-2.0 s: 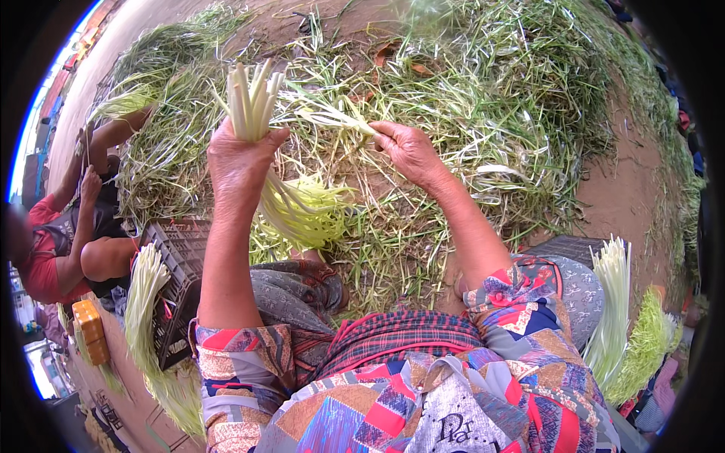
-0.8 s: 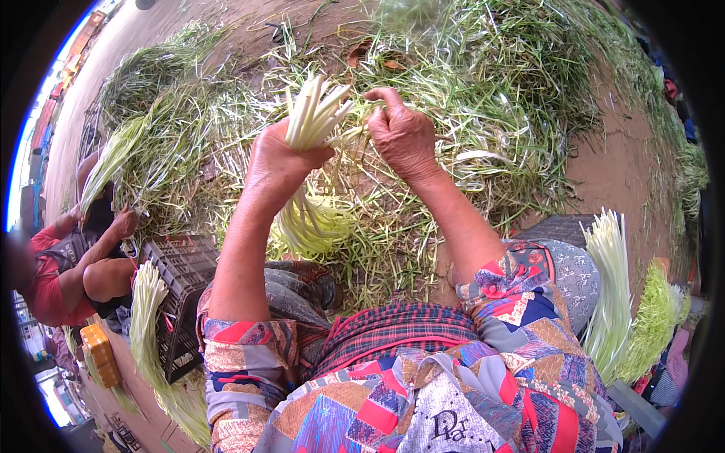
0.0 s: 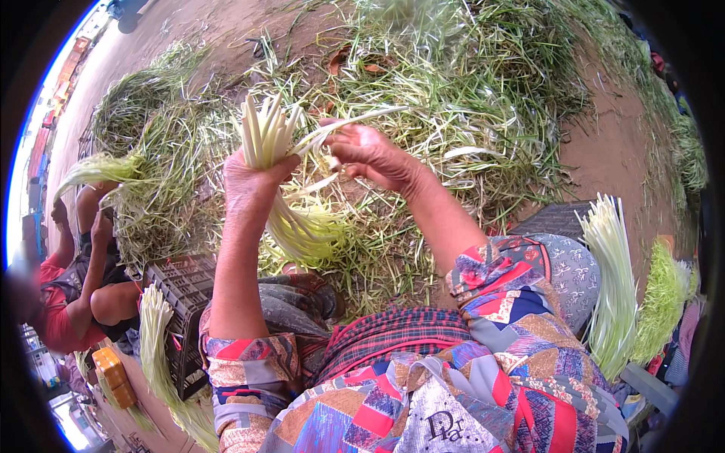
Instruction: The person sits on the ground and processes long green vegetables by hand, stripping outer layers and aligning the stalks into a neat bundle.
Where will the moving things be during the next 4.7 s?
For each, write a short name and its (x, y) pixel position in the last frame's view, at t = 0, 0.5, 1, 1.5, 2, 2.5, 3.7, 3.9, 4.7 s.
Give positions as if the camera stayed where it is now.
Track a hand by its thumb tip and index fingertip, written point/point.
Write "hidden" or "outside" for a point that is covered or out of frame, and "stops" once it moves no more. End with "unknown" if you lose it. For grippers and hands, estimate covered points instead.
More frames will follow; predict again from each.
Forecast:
bundle of pale peeled stalks: (279, 206) (231, 213) (263, 213) (238, 224) (202, 238) (212, 240) (256, 212) (264, 212) (276, 196)
long green stalk: (334, 126) (284, 107) (334, 121) hidden hidden hidden hidden hidden hidden
long green stalk: hidden hidden hidden hidden hidden (338, 133) (337, 106) (338, 106) (346, 172)
left hand: (296, 159)/(286, 147) (236, 158)/(223, 143) (273, 168)/(264, 151) (242, 183)/(222, 161) (191, 217)/(156, 204) (205, 229)/(159, 213) (264, 165)/(252, 151) (276, 160)/(262, 145) (329, 162)/(331, 151)
right hand: (337, 151)/(324, 126) (513, 108)/(527, 100) (353, 95)/(334, 100) (261, 219)/(248, 201) (317, 172)/(313, 156) (356, 166)/(350, 155) (370, 129)/(375, 124) (365, 123)/(369, 122) (343, 164)/(338, 157)

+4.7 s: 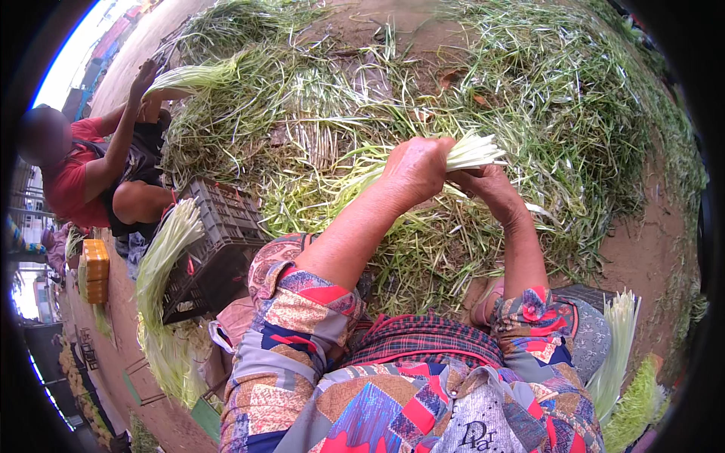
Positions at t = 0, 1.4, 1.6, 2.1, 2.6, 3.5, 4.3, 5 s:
bundle of pale peeled stalks: (379, 172) (389, 188) (371, 182) (331, 167) (349, 184) (308, 170) (351, 178) (387, 186)
long green stalk: (451, 181) (480, 122) (471, 138) (419, 105) (457, 128) hidden hidden hidden
long green stalk: hidden hidden hidden hidden hidden (396, 178) (456, 90) (434, 148)
left hand: (441, 166)/(447, 157) (417, 159)/(416, 137) (396, 154)/(393, 135) (354, 132)/(349, 117) (378, 140)/(372, 127) (312, 132)/(301, 110) (380, 136)/(370, 113) (428, 151)/(425, 129)
right hand: (451, 174)/(446, 165) (425, 155)/(416, 134) (452, 146)/(448, 144) (553, 194)/(573, 184) (538, 123)/(535, 124) (411, 207)/(416, 206) (506, 120)/(501, 112) (449, 158)/(445, 164)

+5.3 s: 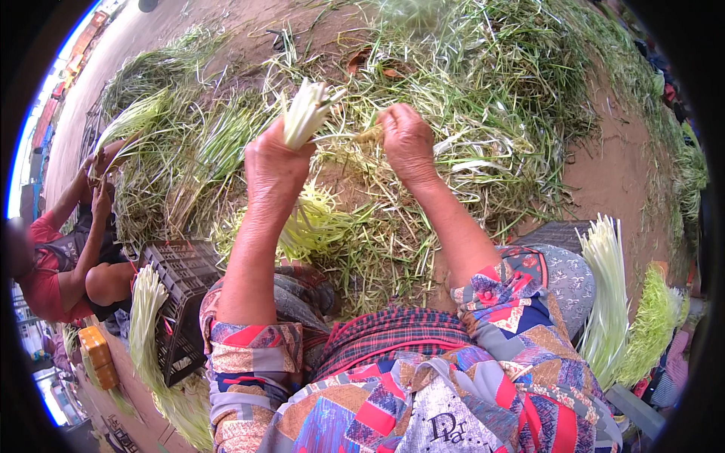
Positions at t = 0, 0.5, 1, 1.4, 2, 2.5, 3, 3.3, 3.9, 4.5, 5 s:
bundle of pale peeled stalks: (297, 202) (261, 203) (277, 203) (236, 201) (264, 219) (282, 212) (243, 205) (252, 208) (214, 219) (237, 207) (250, 207)
long green stalk: (334, 137) (315, 125) (358, 107) (321, 98) (344, 118) hidden hidden hidden hidden hidden hidden
handful of green leaf scraps: hidden hidden hidden hidden hidden hidden (400, 155) (445, 113) hidden hidden hidden
long green stalks: hidden hidden hidden hidden hidden hidden hidden hidden hidden (367, 133) (394, 74)
left hand: (316, 142)/(303, 123) (264, 139)/(254, 132) (292, 153)/(283, 139) (243, 146)/(233, 137) (277, 160)/(267, 146) (300, 169)/(291, 149) (243, 149)/(229, 133) (254, 150)/(242, 137) (206, 162)/(187, 154) (233, 167)/(216, 152) (251, 146)/(237, 127)
right hand: (383, 114)/(381, 121) (473, 154)/(478, 152) (373, 114)/(366, 112) (503, 148)/(522, 139) (427, 79)/(421, 84) (340, 136)/(333, 139) (405, 160)/(402, 158) (455, 89)/(451, 92) (411, 135)/(412, 133) (390, 155)/(393, 151) (447, 75)/(444, 74)

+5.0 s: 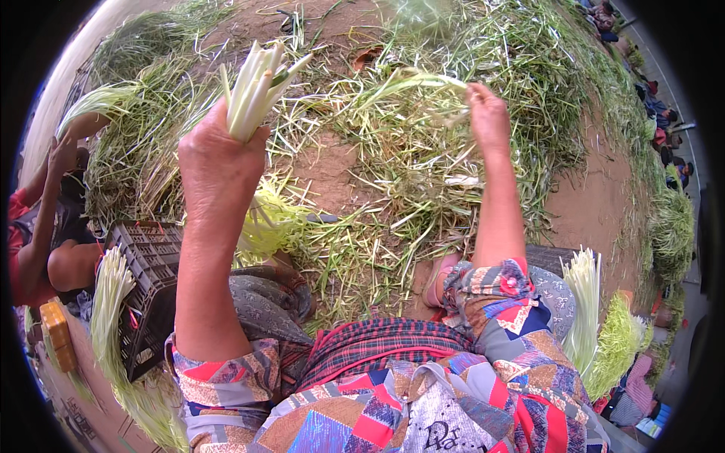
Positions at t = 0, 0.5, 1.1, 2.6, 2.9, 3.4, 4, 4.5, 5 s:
bundle of pale peeled stalks: (252, 198) (256, 193) (324, 187) (319, 212) (265, 212) (238, 215) (330, 208) (308, 202) (236, 201)
long green stalks: (413, 80) (412, 90) (406, 116) (404, 141) (403, 124) (311, 99) (406, 119) (399, 115) (408, 107)
left hand: (264, 127)/(251, 102) (274, 115)/(263, 92) (357, 118)/(345, 95) (367, 164)/(359, 139) (303, 157)/(292, 133) (253, 142)/(242, 128) (360, 158)/(354, 135) (341, 139)/(325, 118) (256, 138)/(238, 122)
right hand: (467, 93)/(463, 91) (451, 106)/(448, 113) (459, 143)/(448, 150) (478, 113)/(476, 113) (532, 111)/(530, 111) (507, 150)/(507, 142) (358, 146)/(360, 153) (419, 117)/(410, 121) (560, 132)/(556, 129)

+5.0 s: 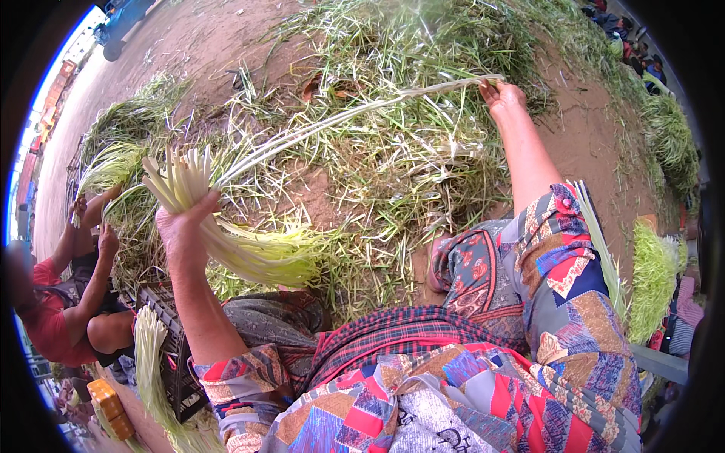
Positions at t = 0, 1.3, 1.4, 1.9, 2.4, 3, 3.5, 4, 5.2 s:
bundle of pale peeled stalks: (215, 238) (238, 245) (227, 246) (209, 255) (164, 278) (177, 259) (181, 271) (221, 249) (264, 227)
long green stalks: (328, 121) (295, 125) (302, 133) hidden hidden hidden hidden hidden hidden
handful of leafy green stalks: hidden hidden hidden hidden hidden (277, 160) (316, 163) (369, 115) hidden
left hand: (215, 189)/(202, 182) (232, 184)/(219, 176) (216, 182)/(202, 175) (201, 202)/(186, 190) (148, 250)/(134, 248) (157, 252)/(143, 249) (173, 257)/(147, 253) (217, 217)/(203, 204) (280, 194)/(264, 175)
right hand: (498, 80)/(494, 80) (377, 52)/(376, 48) (375, 48)/(374, 46) (222, 156)/(213, 158) (290, 162)/(294, 156) (282, 181)/(282, 172) (355, 175)/(357, 167) (402, 123)/(398, 119) (354, 162)/(356, 166)

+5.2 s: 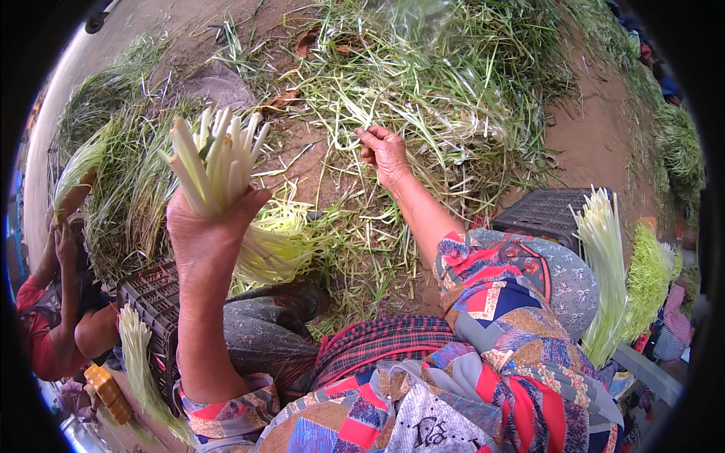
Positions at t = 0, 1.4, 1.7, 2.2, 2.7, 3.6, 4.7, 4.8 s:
bundle of pale peeled stalks: (244, 238) (259, 232) (248, 243) (232, 237) (259, 233) (268, 219) (287, 212) (284, 215)
long green stalk: (353, 116) (323, 143) (338, 145) (293, 119) (328, 174) hidden hidden hidden
left hand: (263, 192)/(240, 165) (295, 186)/(288, 158) (278, 200)/(271, 173) (251, 184)/(241, 164) (283, 170)/(272, 141) (287, 167)/(275, 141) (319, 153)/(307, 130) (320, 157)/(310, 131)
right hand: (357, 131)/(359, 136) (324, 152)/(318, 156) (413, 108)/(409, 105) (442, 117)/(455, 98) (357, 98)/(348, 94) (394, 125)/(392, 119) (333, 151)/(326, 140) (324, 150)/(323, 155)

